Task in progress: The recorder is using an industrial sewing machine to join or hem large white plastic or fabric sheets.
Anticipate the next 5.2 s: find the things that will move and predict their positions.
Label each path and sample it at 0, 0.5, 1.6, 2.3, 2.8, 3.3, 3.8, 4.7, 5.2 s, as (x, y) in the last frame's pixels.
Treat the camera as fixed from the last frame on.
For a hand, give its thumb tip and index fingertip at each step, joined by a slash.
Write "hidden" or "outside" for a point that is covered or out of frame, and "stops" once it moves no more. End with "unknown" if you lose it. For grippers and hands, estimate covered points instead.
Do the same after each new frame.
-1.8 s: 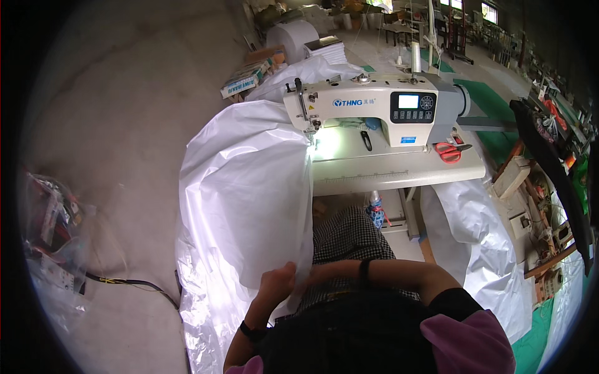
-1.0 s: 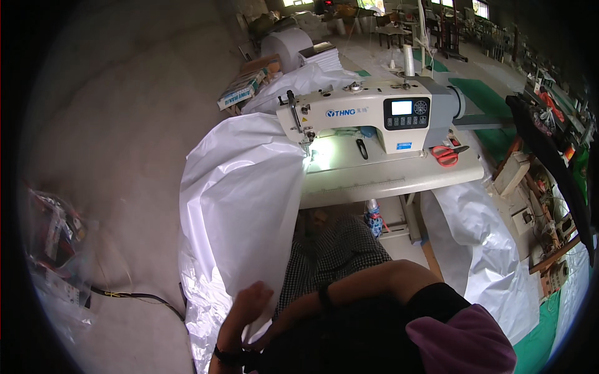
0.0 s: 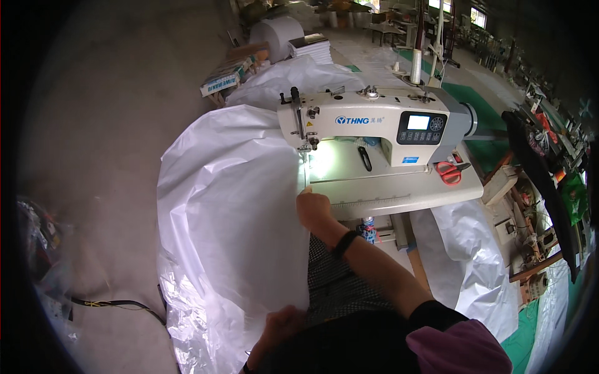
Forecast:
large white plastic sheet: (236, 213) (235, 201) (236, 187) (229, 181) (228, 178) (228, 178) (227, 179) (223, 197) (223, 202)
left hand: (302, 315)/(299, 318) (306, 282)/(303, 285) (256, 229)/(243, 202) (251, 187)/(240, 171) (251, 179)/(240, 167) (249, 177)/(238, 165) (249, 176)/(238, 165) (154, 186)/(143, 169) (307, 309)/(304, 314)
right hand: (305, 206)/(310, 186) (306, 217)/(313, 195) (308, 213)/(313, 194) (308, 184)/(310, 178) (307, 183)/(310, 181) (307, 181)/(308, 178) (308, 177)/(309, 176) (305, 174)/(308, 174) (299, 248)/(298, 257)

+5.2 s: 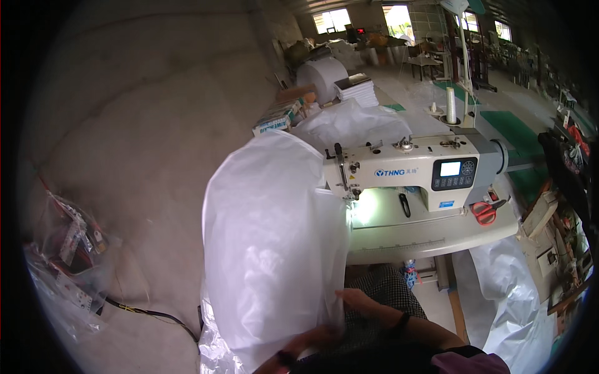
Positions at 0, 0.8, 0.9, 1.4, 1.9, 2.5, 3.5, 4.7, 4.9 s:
large white plastic sheet: (273, 241) (275, 252) (277, 251) (274, 227) (264, 224) (267, 242) (274, 249) (281, 249) (281, 248)
left hand: (339, 341)/(336, 345) (260, 255)/(248, 244) (268, 258)/(257, 247) (263, 222)/(262, 216) (262, 240)/(261, 235) (265, 244)/(265, 238) (249, 270)/(251, 263) (328, 319)/(325, 318) (332, 315)/(326, 310)
right hand: (340, 286)/(338, 294) (336, 303)/(327, 310) unknown

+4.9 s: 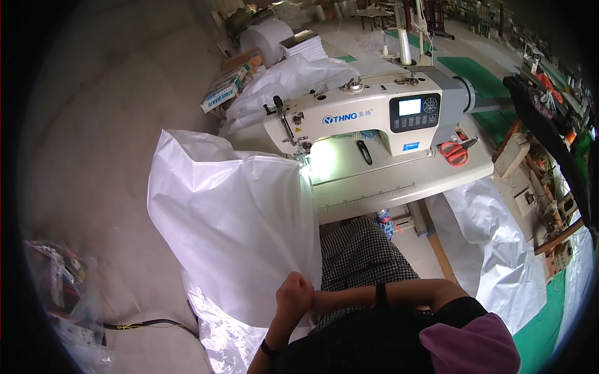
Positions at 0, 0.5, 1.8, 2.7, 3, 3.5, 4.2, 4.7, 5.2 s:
large white plastic sheet: (241, 223) (240, 222) (239, 219) (236, 220) (237, 217) (234, 227) (231, 215) (230, 200) (230, 194)
left hand: (309, 283)/(302, 279) (308, 281)/(308, 278) (325, 261)/(319, 259) (325, 257)/(320, 259) (320, 256)/(315, 259) (331, 268)/(326, 270) (295, 243)/(290, 242) (259, 215)/(249, 203) (245, 221)/(239, 211)
right hand: (299, 310)/(297, 313) (318, 266)/(321, 266) (312, 178)/(321, 174) (308, 185)/(311, 178) (297, 292)/(292, 286) (320, 214)/(325, 203) (316, 220)/(318, 199) (310, 193)/(313, 180) (317, 249)/(313, 253)

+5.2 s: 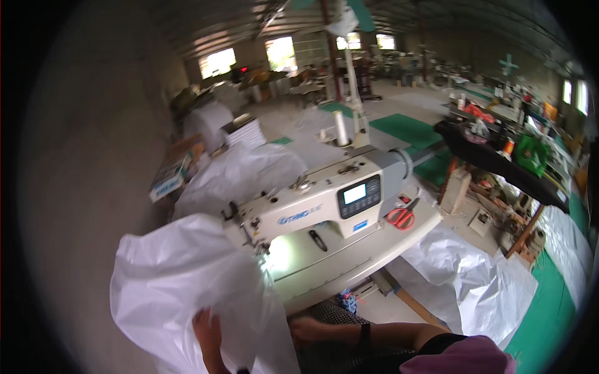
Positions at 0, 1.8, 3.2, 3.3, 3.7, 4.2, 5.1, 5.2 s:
large white plastic sheet: (197, 295) (188, 297) (211, 325) (210, 326) (211, 328) (201, 349) (214, 334) (213, 333)
left hand: (217, 319)/(208, 310) (179, 335)/(175, 326) outside/(244, 369) outside/(239, 368) outside outside outside outside
right hand: (294, 334)/(290, 339) (232, 359)/(229, 365) outside outside outside (257, 337)/(258, 337) outside outside

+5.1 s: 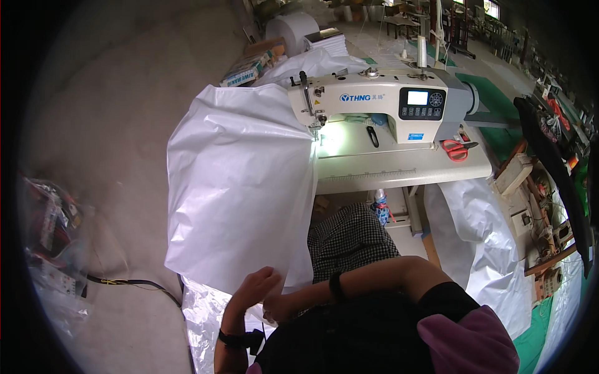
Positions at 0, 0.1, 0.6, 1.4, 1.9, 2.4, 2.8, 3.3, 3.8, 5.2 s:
large white plastic sheet: (243, 192) (243, 190) (241, 190) (240, 189) (247, 190) (246, 177) (247, 168) (245, 165) (246, 160) (241, 159)
left hand: (276, 279)/(275, 275) (280, 276)/(276, 271) (290, 280)/(288, 274) (282, 291)/(276, 291) (318, 299)/(319, 296) (305, 275)/(304, 278) (315, 250)/(312, 253) (322, 226)/(322, 231) (258, 197)/(241, 181) (251, 161)/(244, 152)
right hand: (277, 325)/(275, 319) (278, 325)/(283, 317) (286, 291)/(282, 286) (284, 327)/(276, 329) (316, 169)/(317, 166) (317, 187)/(322, 172) (318, 191)/(326, 173) (317, 197)/(327, 174) (318, 199)/(324, 176) (320, 158)/(323, 158)

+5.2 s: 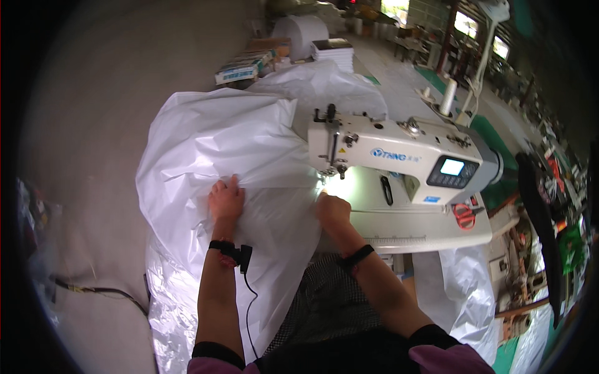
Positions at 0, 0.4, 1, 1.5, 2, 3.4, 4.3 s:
large white plastic sheet: (229, 187) (224, 189) (225, 194) (225, 186) (223, 191) (220, 201) (225, 188)
left hand: (240, 190)/(233, 177) (242, 199)/(238, 194) (241, 270)/(239, 263) (205, 185)/(193, 176) (201, 190)/(187, 183) (194, 207)/(180, 202) (256, 178)/(260, 169)
right hand: (322, 202)/(325, 200) (324, 201)/(327, 194) (307, 274)/(306, 267) (298, 285)/(290, 283) (249, 206)/(258, 180) (286, 179)/(282, 175) (297, 183)/(293, 174)

